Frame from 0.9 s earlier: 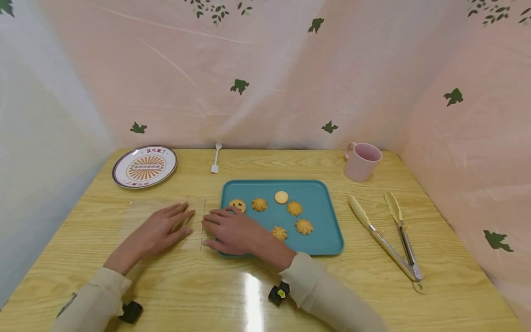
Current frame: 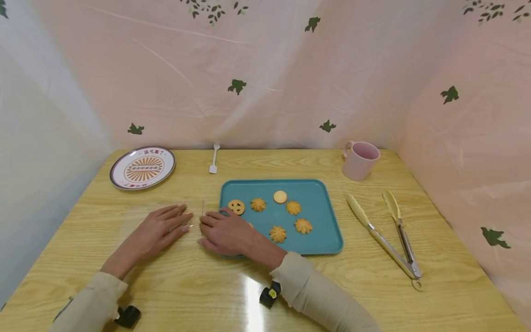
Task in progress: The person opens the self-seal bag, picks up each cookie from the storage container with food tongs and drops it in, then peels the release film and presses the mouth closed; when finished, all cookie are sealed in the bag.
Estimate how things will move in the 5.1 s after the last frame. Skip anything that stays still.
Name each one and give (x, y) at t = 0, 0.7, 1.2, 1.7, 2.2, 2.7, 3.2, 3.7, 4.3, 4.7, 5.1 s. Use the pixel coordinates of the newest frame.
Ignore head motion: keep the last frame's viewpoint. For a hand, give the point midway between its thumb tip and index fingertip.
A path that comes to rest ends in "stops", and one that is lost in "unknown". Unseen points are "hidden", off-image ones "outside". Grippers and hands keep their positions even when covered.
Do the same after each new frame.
metal food tongs with yellow tips: (392, 237) (392, 237) (392, 237) (392, 237) (392, 237) (392, 237) (392, 237) (392, 237) (392, 237) (392, 237) (387, 224)
right hand: (200, 233) (200, 235) (199, 232) (212, 224) (250, 211) (288, 210) (324, 214) (364, 221) (391, 233) (397, 236) (396, 238)

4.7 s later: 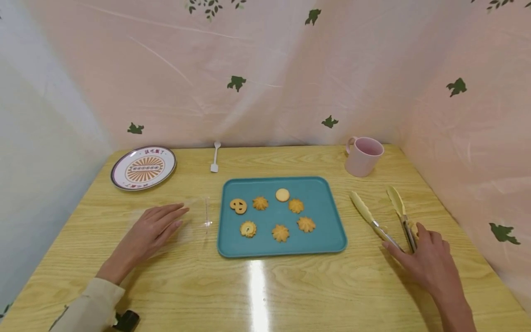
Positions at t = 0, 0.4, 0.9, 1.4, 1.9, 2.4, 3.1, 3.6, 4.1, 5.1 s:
metal food tongs with yellow tips: (393, 230) (395, 230) (396, 230) (398, 230) (400, 229) (397, 226) (377, 222) (353, 215) (342, 214) (333, 212)
right hand: (402, 234) (401, 235) (399, 234) (402, 234) (401, 236) (401, 230) (376, 229) (358, 224) (346, 222) (340, 220)

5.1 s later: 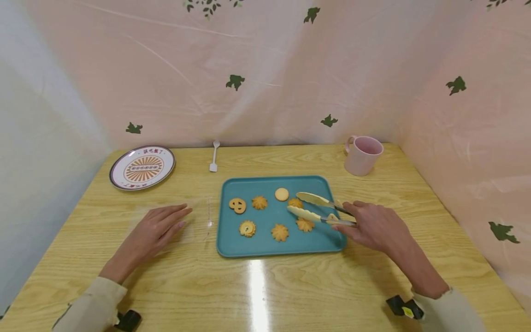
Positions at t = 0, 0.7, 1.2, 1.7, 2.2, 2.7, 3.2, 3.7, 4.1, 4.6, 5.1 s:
metal food tongs with yellow tips: (332, 213) (331, 212) (331, 213) (329, 213) (326, 211) (313, 212) (299, 212) (281, 216) (269, 217) (255, 217) (246, 218)
golden flower-shaped cookie: (295, 204) (294, 203) (294, 203) (291, 203) (287, 203) (275, 204) (259, 206) (241, 213) (228, 216) (215, 218) (205, 220)
right hand: (339, 219) (339, 218) (339, 218) (337, 218) (333, 216) (323, 217) (308, 215) (290, 220) (278, 220) (265, 221) (254, 220)

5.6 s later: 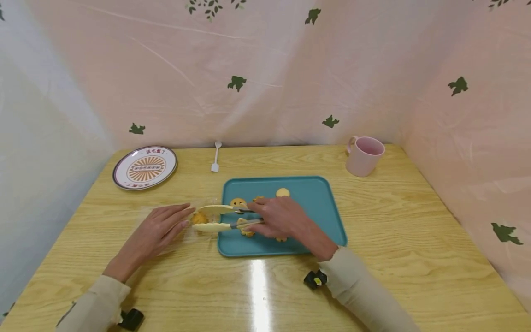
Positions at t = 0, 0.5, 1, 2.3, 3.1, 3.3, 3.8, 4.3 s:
metal food tongs with yellow tips: (240, 218) (233, 219) (229, 219) (237, 217) (269, 211) (282, 210) (304, 205) (318, 204)
golden flower-shaped cookie: (199, 219) (194, 220) (188, 222) (185, 230) stops
right hand: (248, 220) (242, 223) (238, 223) (245, 217) (277, 213) (289, 212) (311, 208) (323, 208)

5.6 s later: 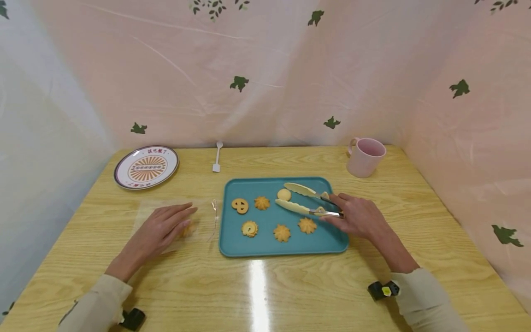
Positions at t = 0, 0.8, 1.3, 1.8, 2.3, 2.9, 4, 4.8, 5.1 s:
metal food tongs with yellow tips: (319, 205) (319, 205) (319, 205) (318, 204) (313, 206) (297, 209) (268, 216) (251, 219) (244, 220)
pale round cookie: (284, 195) (283, 195) (283, 195) (282, 194) (275, 198) (258, 204) (227, 216) (210, 222) (204, 222)
right hand: (326, 209) (326, 210) (326, 211) (327, 210) (319, 211) (305, 212) (275, 219) (258, 221) (252, 222)

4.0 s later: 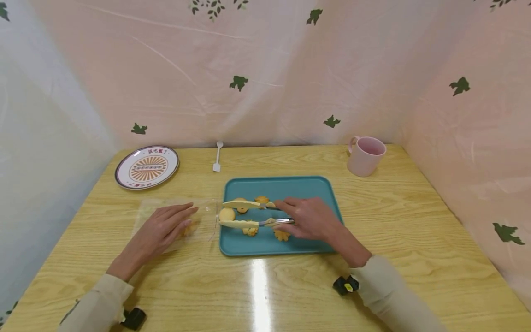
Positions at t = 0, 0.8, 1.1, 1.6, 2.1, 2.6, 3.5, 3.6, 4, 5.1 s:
metal food tongs with yellow tips: (268, 215) (251, 218) (244, 219) (236, 219) (230, 219) (227, 219) (250, 216) (253, 215) (275, 206) (300, 207)
pale round cookie: (227, 215) (210, 221) (204, 221) (196, 221) (192, 221) stops
right hand: (275, 218) (258, 221) (252, 221) (244, 221) (238, 222) (236, 222) (259, 217) (261, 217) (282, 209) (306, 210)

